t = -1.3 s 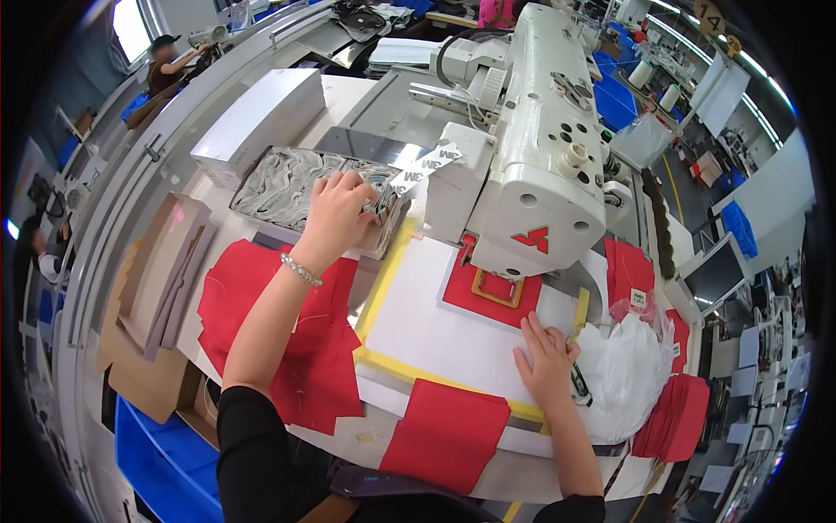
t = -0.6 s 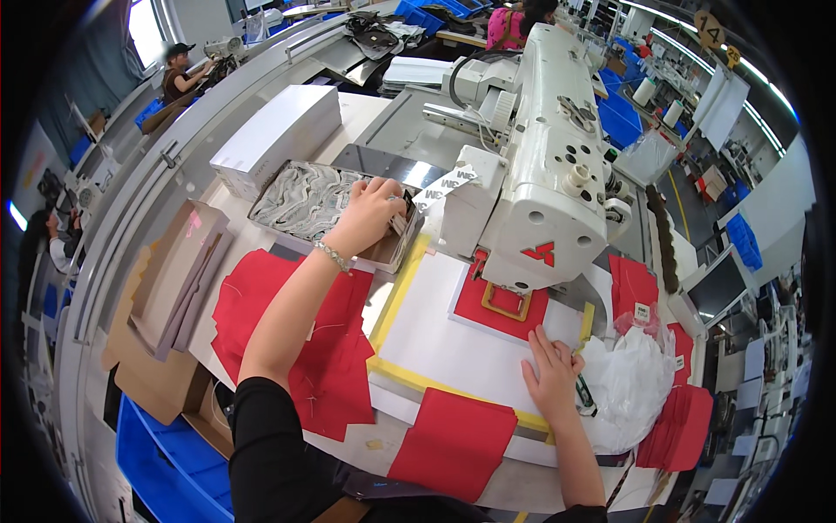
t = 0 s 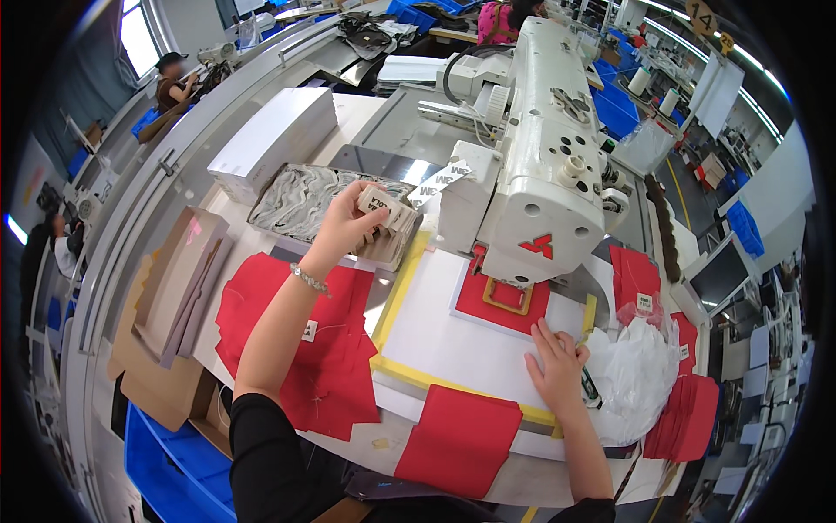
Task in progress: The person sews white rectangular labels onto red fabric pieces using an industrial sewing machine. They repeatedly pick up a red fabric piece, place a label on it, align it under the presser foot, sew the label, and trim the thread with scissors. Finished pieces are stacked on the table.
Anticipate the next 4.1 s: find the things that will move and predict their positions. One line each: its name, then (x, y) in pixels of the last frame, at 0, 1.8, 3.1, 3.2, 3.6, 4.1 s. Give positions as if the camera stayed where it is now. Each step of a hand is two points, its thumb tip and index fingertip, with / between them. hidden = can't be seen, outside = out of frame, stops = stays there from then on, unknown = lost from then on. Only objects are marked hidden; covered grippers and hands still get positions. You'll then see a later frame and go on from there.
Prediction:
white BIMBA Y LOLA label: (376, 203) (391, 217) (486, 334) (498, 317) (504, 296) (506, 295)
left hand: (385, 210)/(383, 192) (375, 247)/(387, 239) (478, 323)/(482, 317) (478, 311)/(486, 302) (473, 334)/(489, 307) (491, 348)/(500, 304)

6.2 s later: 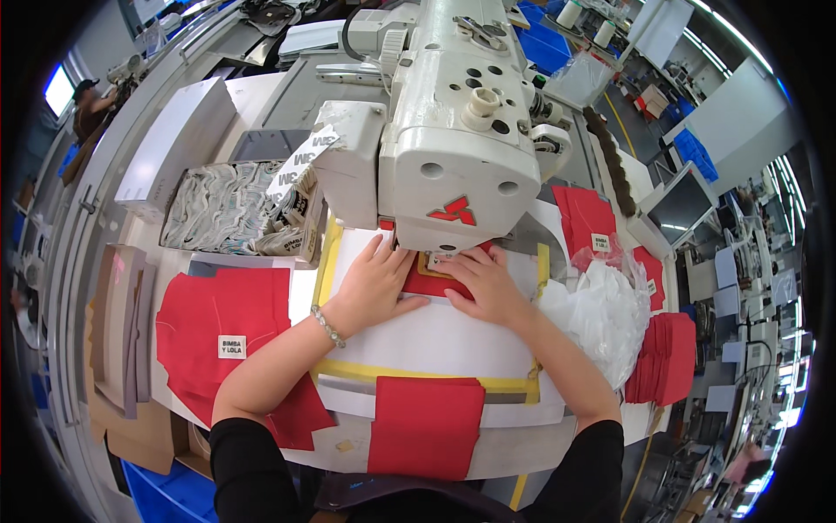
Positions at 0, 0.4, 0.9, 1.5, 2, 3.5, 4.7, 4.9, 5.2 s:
red fabric piece: (441, 271) (440, 271) (444, 272) (437, 258) (436, 259) (423, 275) (415, 275) stops
left hand: (426, 301)/(411, 244) (424, 302)/(410, 245) (420, 300)/(409, 244) (415, 284)/(406, 239) (419, 287)/(407, 238) (410, 281)/(430, 270) (402, 280)/(417, 266) stops
right hand: (450, 295)/(440, 269) (449, 294)/(437, 270) (449, 292)/(436, 269) (449, 279)/(439, 253) (438, 297)/(443, 264) (442, 293)/(435, 269) (433, 297)/(430, 281) (431, 299)/(428, 282) (429, 300)/(424, 285)

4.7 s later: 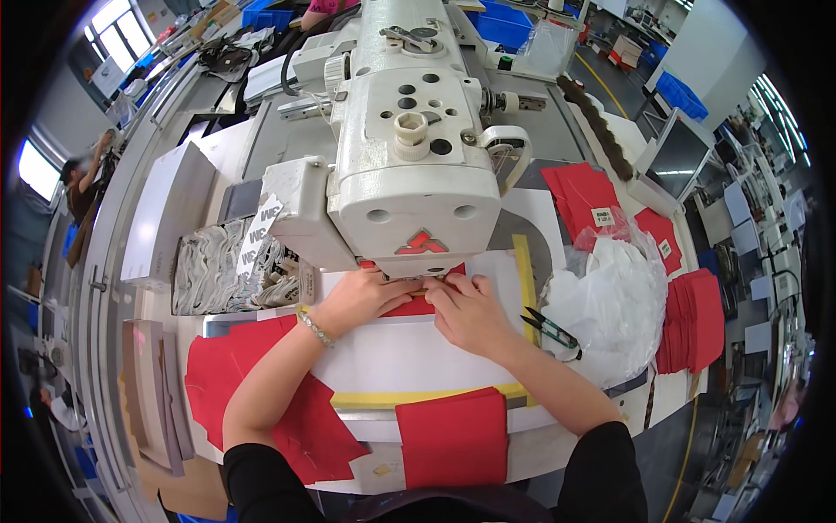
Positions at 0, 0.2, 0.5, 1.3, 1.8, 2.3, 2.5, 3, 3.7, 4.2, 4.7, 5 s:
white BIMBA Y LOLA label: hidden hidden hidden (430, 275) (436, 278) (436, 278) (441, 278) (432, 304) (435, 350) (435, 351) (380, 379) (382, 389)
red fabric piece: (415, 294) (413, 293) (411, 291) (413, 276) (420, 278) (433, 281) (434, 279) (430, 291) (434, 326) (433, 326) (368, 362) (370, 374)
black and green thread snips: (553, 332) (553, 332) (553, 332) (553, 332) (553, 332) (553, 332) (553, 332) (553, 332) (547, 333) (550, 330) (508, 310) (448, 320)
left hand: (406, 300)/(417, 284) (403, 300)/(416, 286) (401, 299)/(413, 286) (392, 283)/(400, 271) (379, 301)/(379, 283) (395, 311)/(399, 298) (411, 313)/(403, 303) (397, 337)/(398, 337) (388, 383)/(399, 368) (384, 376)/(396, 366) (373, 431)/(379, 425) (378, 445)/(384, 435)
right hand: (440, 311)/(433, 296) (438, 313)/(431, 298) (437, 314)/(428, 301) (441, 306)/(437, 301) (471, 304)/(468, 296) (482, 299)/(485, 298) (479, 294)/(484, 292) (491, 325)/(488, 325) (534, 348)/(542, 331) (550, 331)/(554, 320) (504, 310)/(505, 292) (448, 324)/(436, 306)

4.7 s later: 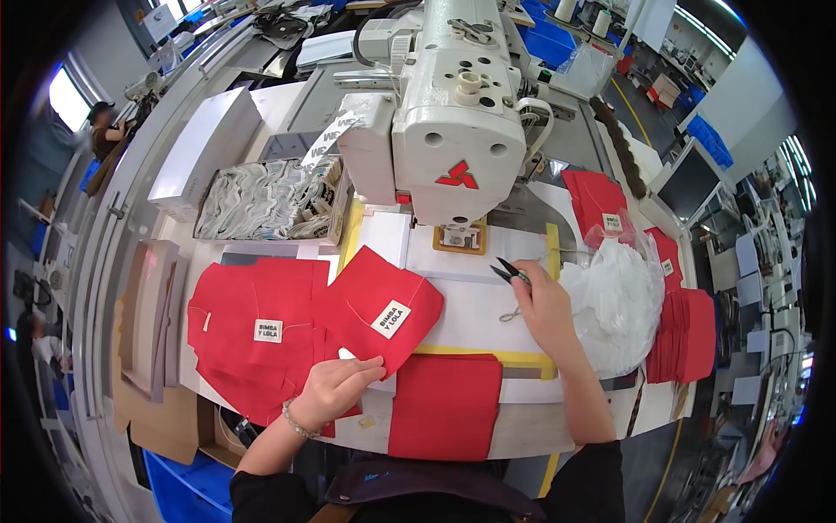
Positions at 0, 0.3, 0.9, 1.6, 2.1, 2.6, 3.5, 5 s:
white BIMBA Y LOLA label: (391, 319) (390, 330) (379, 333) (362, 330) (252, 328) stops
red fabric piece: (379, 309) (378, 320) (374, 315) (360, 312) (256, 313) stops
black and green thread snips: (519, 278) (461, 279) (483, 274) (530, 308) (550, 336) (531, 345) (517, 354) (517, 354)
left hand: (369, 378)/(378, 371) (372, 392)/(381, 381) (351, 370)/(353, 365) (332, 327)/(336, 322) (220, 316)/(223, 295) (312, 321)/(321, 295) (442, 381)/(452, 362) (441, 381)/(451, 363)
right hand: (514, 283)/(517, 266) (460, 288)/(453, 268) (480, 282)/(479, 257) (526, 308)/(529, 287) (543, 337)/(550, 315) (517, 346)/(529, 325) (572, 317)/(569, 306) (576, 294)/(571, 277)

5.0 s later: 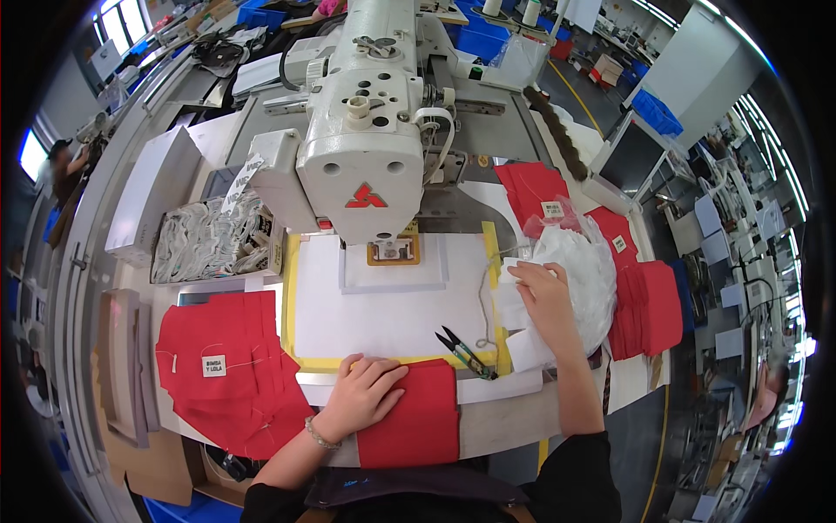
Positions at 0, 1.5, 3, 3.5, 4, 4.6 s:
thin white backing sheet: (520, 272) (415, 288) (422, 328) (421, 325) (428, 324) (425, 317)
left hand: (399, 391)/(404, 373) (397, 294)/(401, 288) (387, 344)/(392, 315) (406, 351)/(403, 322) (403, 347)/(400, 313) (403, 341)/(395, 305)
right hand: (521, 286)/(512, 271) (429, 293)/(428, 288) (436, 319)/(442, 330) (434, 316)/(442, 329) (437, 315)/(445, 330) (438, 310)/(444, 326)

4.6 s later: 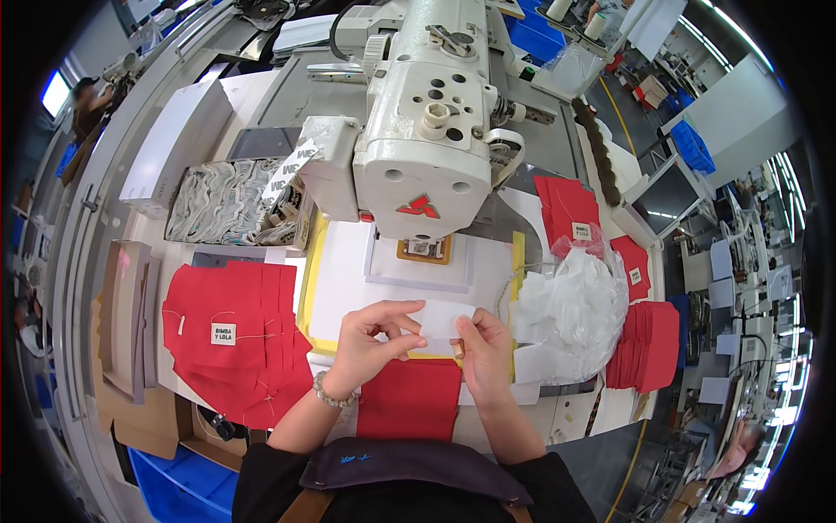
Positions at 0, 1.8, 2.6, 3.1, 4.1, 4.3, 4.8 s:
thin white backing sheet: (447, 320) (395, 284) (410, 303) (411, 277) (429, 280) (431, 279) (425, 255)
left hand: (421, 341)/(420, 305) (378, 296)/(386, 286) (400, 309)/(402, 299) (400, 297)/(405, 281) (413, 321)/(423, 278) (416, 320)/(423, 275) (417, 313)/(414, 261)
right hand: (460, 315)/(462, 332) (579, 329)/(589, 325) (422, 321)/(423, 316) (426, 292)/(424, 284) (434, 300)/(437, 271) (437, 303)/(442, 273) (436, 292)/(439, 266)

